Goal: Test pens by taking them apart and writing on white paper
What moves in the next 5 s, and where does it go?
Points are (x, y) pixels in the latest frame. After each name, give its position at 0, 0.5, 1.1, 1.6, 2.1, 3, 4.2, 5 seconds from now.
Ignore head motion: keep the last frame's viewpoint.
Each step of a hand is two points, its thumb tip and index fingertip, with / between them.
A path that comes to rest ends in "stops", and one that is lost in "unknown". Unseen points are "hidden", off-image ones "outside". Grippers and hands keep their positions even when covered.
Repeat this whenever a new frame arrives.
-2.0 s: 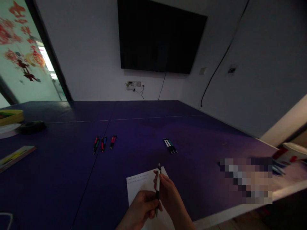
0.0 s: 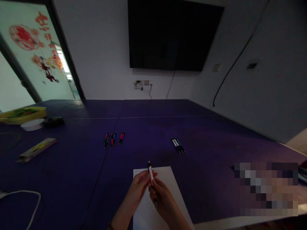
left hand: (150, 174)/(154, 175) (151, 171)/(152, 172) (149, 169)/(149, 169) (150, 169)/(149, 170) (150, 168)/(150, 169) (149, 168)/(149, 169) (148, 168)/(147, 171) (148, 169)/(148, 172)
right hand: (153, 182)/(151, 181) (152, 191)/(149, 197) (151, 191)/(154, 190) (158, 182)/(151, 191) (153, 185)/(152, 191) (152, 183)/(151, 190) (148, 186)/(152, 191) (154, 180)/(147, 187)

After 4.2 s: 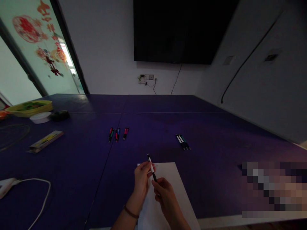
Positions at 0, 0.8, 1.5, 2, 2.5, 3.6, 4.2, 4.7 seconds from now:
white pen barrel with black clicker: (152, 167) (152, 168) (150, 166) (149, 165) (148, 164) (152, 159) (154, 158) (153, 156)
black pen front tube: hidden hidden hidden hidden (156, 188) (160, 185) (162, 183) (164, 184)
thin ink refill: hidden hidden hidden hidden (152, 176) (156, 171) (158, 171) (158, 171)
left hand: (152, 163)/(151, 166) (153, 164)/(152, 167) (150, 162)/(149, 164) (149, 162)/(148, 163) (148, 161)/(147, 162) (151, 155)/(152, 157) (158, 162)/(156, 160) (157, 161)/(155, 157)
right hand: (152, 180)/(156, 185) (159, 175)/(151, 181) (155, 180)/(155, 183) (153, 182)/(152, 186) (155, 182)/(151, 183) (160, 182)/(155, 179) (161, 179)/(158, 179) (163, 180)/(159, 178)

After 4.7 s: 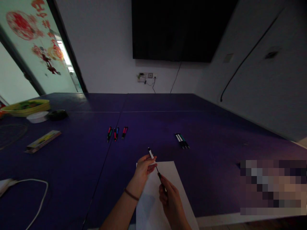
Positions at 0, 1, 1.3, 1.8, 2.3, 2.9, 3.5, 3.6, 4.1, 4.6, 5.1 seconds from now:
white pen barrel with black clicker: (152, 155) (151, 155) (153, 158) (155, 152) (159, 153) stops
black pen front tube: (163, 183) (162, 185) (164, 185) (171, 184) (175, 184) (174, 183) (162, 184) (161, 185) (161, 182) (160, 171) (158, 172)
thin ink refill: (157, 170) (156, 173) (158, 172) (164, 167) (168, 168) (168, 167) (156, 165) (155, 165) (146, 151) (144, 160) (132, 151)
left hand: (156, 160)/(154, 156) (156, 160)/(153, 155) (155, 158)/(153, 158) (160, 156)/(158, 157) (161, 158)/(160, 158) (163, 156)/(159, 157) (161, 165)/(159, 170) (158, 162)/(157, 167) (148, 148)/(147, 153) (145, 154)/(145, 159) (134, 148)/(136, 155)
right hand: (162, 179)/(158, 177) (164, 180)/(157, 174) (166, 181)/(159, 173) (173, 180)/(166, 171) (176, 181)/(169, 172) (176, 179)/(169, 170) (163, 180)/(160, 171) (162, 182)/(159, 172) (162, 179)/(158, 176) (161, 171)/(162, 172) (143, 170)/(142, 179)

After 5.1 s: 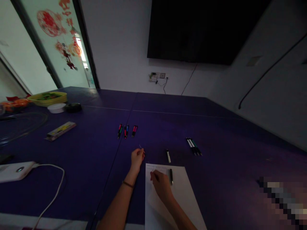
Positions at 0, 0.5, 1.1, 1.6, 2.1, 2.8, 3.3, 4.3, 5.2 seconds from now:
black pen front tube: (171, 176) (171, 176) (171, 176) (170, 173) (164, 176) (166, 178) (164, 175) (166, 177) (148, 172)
thin ink refill: (142, 150) (149, 151) (148, 149) (148, 153) stops
small pen spring: (151, 173) (154, 153) (158, 150) (155, 155) (155, 155) (155, 155) (155, 155) (155, 155) hidden
black pen grip piece: hidden hidden hidden hidden hidden hidden hidden (166, 182) (169, 155)
left hand: (143, 148)/(145, 155) (149, 151)/(149, 152) (147, 149)/(146, 151) (155, 173)/(155, 178) (162, 171)/(162, 173) (165, 172)/(163, 169) (164, 171)/(161, 168) (165, 169)/(166, 176) (146, 163)/(147, 169)
right hand: (152, 172)/(151, 180) (155, 154)/(153, 156) (160, 149)/(159, 151) (169, 177)/(168, 179) (162, 179)/(158, 187) (169, 176)/(160, 182) (164, 177)/(161, 184) (164, 177)/(162, 184) (167, 156)/(167, 158)

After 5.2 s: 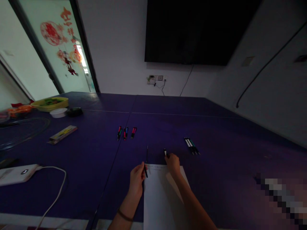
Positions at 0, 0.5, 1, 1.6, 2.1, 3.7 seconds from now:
black pen front tube: (145, 171) (143, 171) (152, 172) (162, 154) (164, 154) (162, 154)
black pen grip piece: (168, 155) (162, 152) stops
left hand: (145, 163)/(146, 169) (143, 163)/(145, 169) (151, 163)/(153, 169) (151, 169)/(150, 168) (150, 170)/(150, 170) (151, 185)/(149, 175)
right hand: (166, 156)/(166, 158) (161, 152)/(161, 154) (151, 167)/(153, 174) (162, 152)/(163, 157) (166, 154)/(164, 151) (180, 215)/(175, 198)

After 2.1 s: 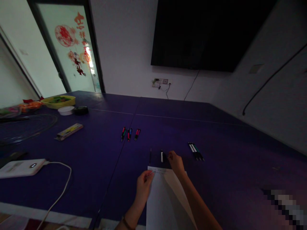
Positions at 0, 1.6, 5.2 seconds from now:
left hand: (153, 173)/(153, 173) (154, 188)/(152, 178) (157, 196)/(152, 179)
right hand: (169, 158)/(167, 155) (182, 222)/(177, 204) unknown

